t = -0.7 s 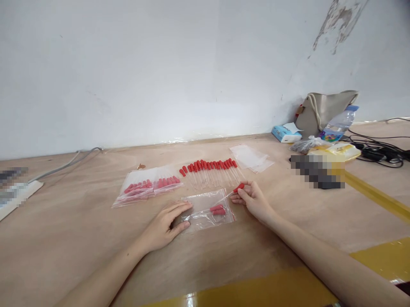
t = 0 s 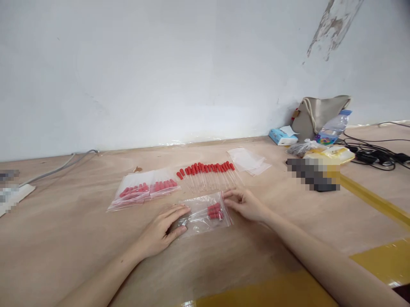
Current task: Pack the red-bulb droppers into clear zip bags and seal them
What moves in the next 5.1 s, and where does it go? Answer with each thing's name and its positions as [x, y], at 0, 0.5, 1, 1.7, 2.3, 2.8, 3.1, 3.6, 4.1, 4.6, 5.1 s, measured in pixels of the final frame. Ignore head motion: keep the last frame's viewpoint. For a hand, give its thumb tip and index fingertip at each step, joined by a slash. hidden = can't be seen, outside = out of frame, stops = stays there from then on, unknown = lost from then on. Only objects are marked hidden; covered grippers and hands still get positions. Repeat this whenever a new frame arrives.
red-bulb dropper: [236, 173] [236, 174] [240, 187] [216, 204] [203, 210] hidden hidden hidden hidden hidden hidden
red-bulb dropper: hidden [231, 172] [231, 172] [231, 172] [231, 172] [232, 169] [242, 182] [237, 195] [232, 199] [211, 210] [205, 212]
right hand: [226, 200]/[222, 199] [234, 174]/[235, 167] [239, 185]/[248, 175] [226, 203]/[225, 200] [235, 175]/[235, 173] [228, 166]/[230, 160] [242, 178]/[246, 164] [240, 192]/[247, 187] [237, 198]/[241, 196] [226, 204]/[223, 198] [229, 207]/[220, 197]

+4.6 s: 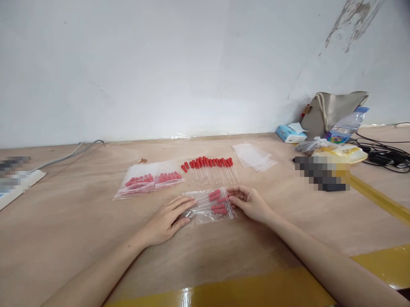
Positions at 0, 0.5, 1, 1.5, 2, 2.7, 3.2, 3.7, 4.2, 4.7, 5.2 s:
clear zip bag: [209, 206] [209, 207] [213, 216] [221, 189] [184, 180] [171, 173] stops
clear zip bag: hidden hidden hidden hidden hidden [250, 153] [247, 149] [211, 212] [212, 221] [211, 210] [213, 210]
left hand: [188, 217]/[197, 202] [187, 218]/[197, 204] [188, 219]/[200, 208] [188, 213]/[192, 191] [184, 173]/[182, 168] [191, 208]/[196, 206] [189, 207]/[195, 207] [186, 208]/[199, 203] [209, 236]/[216, 212] [201, 232]/[212, 219] [195, 222]/[209, 220]
right hand: [229, 198]/[227, 192] [232, 201]/[224, 191] [225, 199]/[232, 202] [243, 183]/[245, 185] [229, 202]/[230, 203] [240, 155]/[245, 155] [244, 148]/[244, 150] [222, 242]/[228, 250] [229, 197]/[235, 205] [236, 199]/[248, 207] [230, 165]/[232, 163]

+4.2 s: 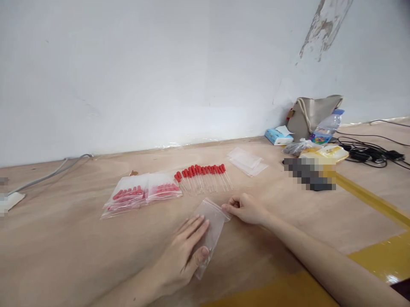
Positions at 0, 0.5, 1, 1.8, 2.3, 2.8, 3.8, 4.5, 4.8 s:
clear zip bag: [208, 232] [206, 221] [208, 221] [209, 220] [210, 217] [212, 221] [214, 219] stops
red-bulb dropper: [226, 175] [226, 175] [226, 174] [238, 194] [213, 218] [212, 223] stops
red-bulb dropper: hidden hidden hidden [225, 176] [225, 176] [225, 176] [245, 191] [226, 210] [214, 217]
left hand: [204, 250]/[211, 223] [197, 246]/[207, 231] [190, 235]/[204, 232] [192, 237]/[202, 222] [194, 236]/[202, 215] [192, 234]/[200, 221] [194, 237]/[200, 218] [194, 237]/[200, 212] [194, 237]/[200, 213]
right hand: [223, 205]/[231, 213] [231, 207]/[243, 214] [223, 172]/[225, 169] [239, 189]/[245, 181] [227, 218]/[224, 214] [235, 191]/[237, 194] [245, 188]/[254, 182] [235, 207]/[235, 204] [236, 204]/[232, 200]

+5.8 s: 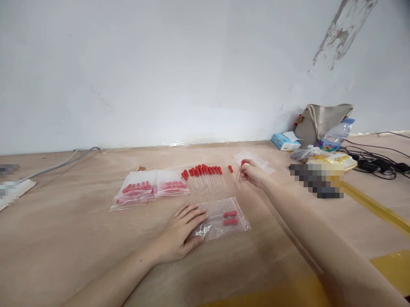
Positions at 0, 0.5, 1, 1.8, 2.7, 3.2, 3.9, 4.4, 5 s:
red-bulb dropper: [242, 171] [250, 195] [222, 219] [218, 217] hidden hidden hidden hidden hidden
red-bulb dropper: [233, 175] [233, 175] [233, 175] [243, 178] [234, 204] [219, 212] [218, 211] [218, 211] hidden
red-bulb dropper: hidden hidden hidden [222, 177] [222, 177] [222, 177] [227, 175] [256, 195] [252, 195]
right hand: [239, 171]/[239, 164] [253, 188]/[257, 185] [237, 214]/[232, 214] [238, 173]/[241, 164] [240, 203]/[240, 200] [239, 205]/[232, 200] [226, 174]/[225, 168] [258, 189]/[264, 186] [254, 191]/[261, 188]

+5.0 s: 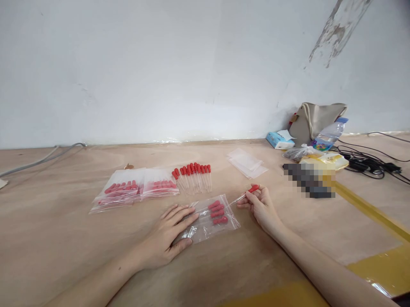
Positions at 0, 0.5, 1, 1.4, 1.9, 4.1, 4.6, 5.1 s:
clear zip bag: [210, 218] [210, 218] [206, 220] [205, 219] [207, 219] [223, 174] stops
clear zip bag: hidden hidden hidden hidden hidden [251, 151] [206, 229] [207, 229]
red-bulb dropper: [244, 195] [242, 199] [224, 210] [209, 216] hidden hidden hidden hidden
left hand: [190, 238]/[200, 216] [191, 239]/[200, 216] [190, 239]/[189, 199] [191, 240]/[192, 201] [191, 240]/[195, 205] [189, 237]/[198, 214] [187, 236]/[200, 221] [191, 245]/[201, 228]
right hand: [246, 191]/[253, 187] [247, 194]/[252, 192] [233, 211]/[228, 202] [232, 212]/[227, 197] [231, 210]/[226, 198] [257, 152]/[257, 152] [236, 221]/[215, 215] [209, 168]/[211, 166]

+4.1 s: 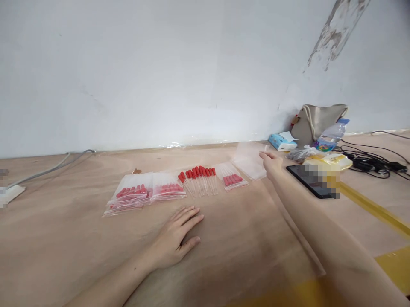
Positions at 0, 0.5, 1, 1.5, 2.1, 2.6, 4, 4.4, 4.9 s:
clear zip bag: [254, 153] [213, 231] [215, 231] [215, 230] [213, 228] [215, 227] [217, 222] stops
red-bulb dropper: [215, 178] [215, 178] [215, 178] [235, 176] [247, 197] [225, 217] [223, 215] [217, 225] [216, 224]
left hand: [197, 238]/[205, 216] [195, 237]/[208, 223] [200, 246]/[208, 230] [195, 243]/[205, 229] [194, 246]/[201, 223] [195, 244]/[202, 216] [201, 243]/[206, 215] [200, 243]/[207, 218] [199, 242]/[207, 225]
right hand: [260, 154]/[260, 154] [243, 222]/[222, 217] [213, 171]/[215, 169] [239, 166]/[241, 162] [252, 187]/[254, 185] [238, 216]/[238, 212] [234, 213]/[237, 209] [236, 219]/[229, 221] [223, 177]/[222, 173]

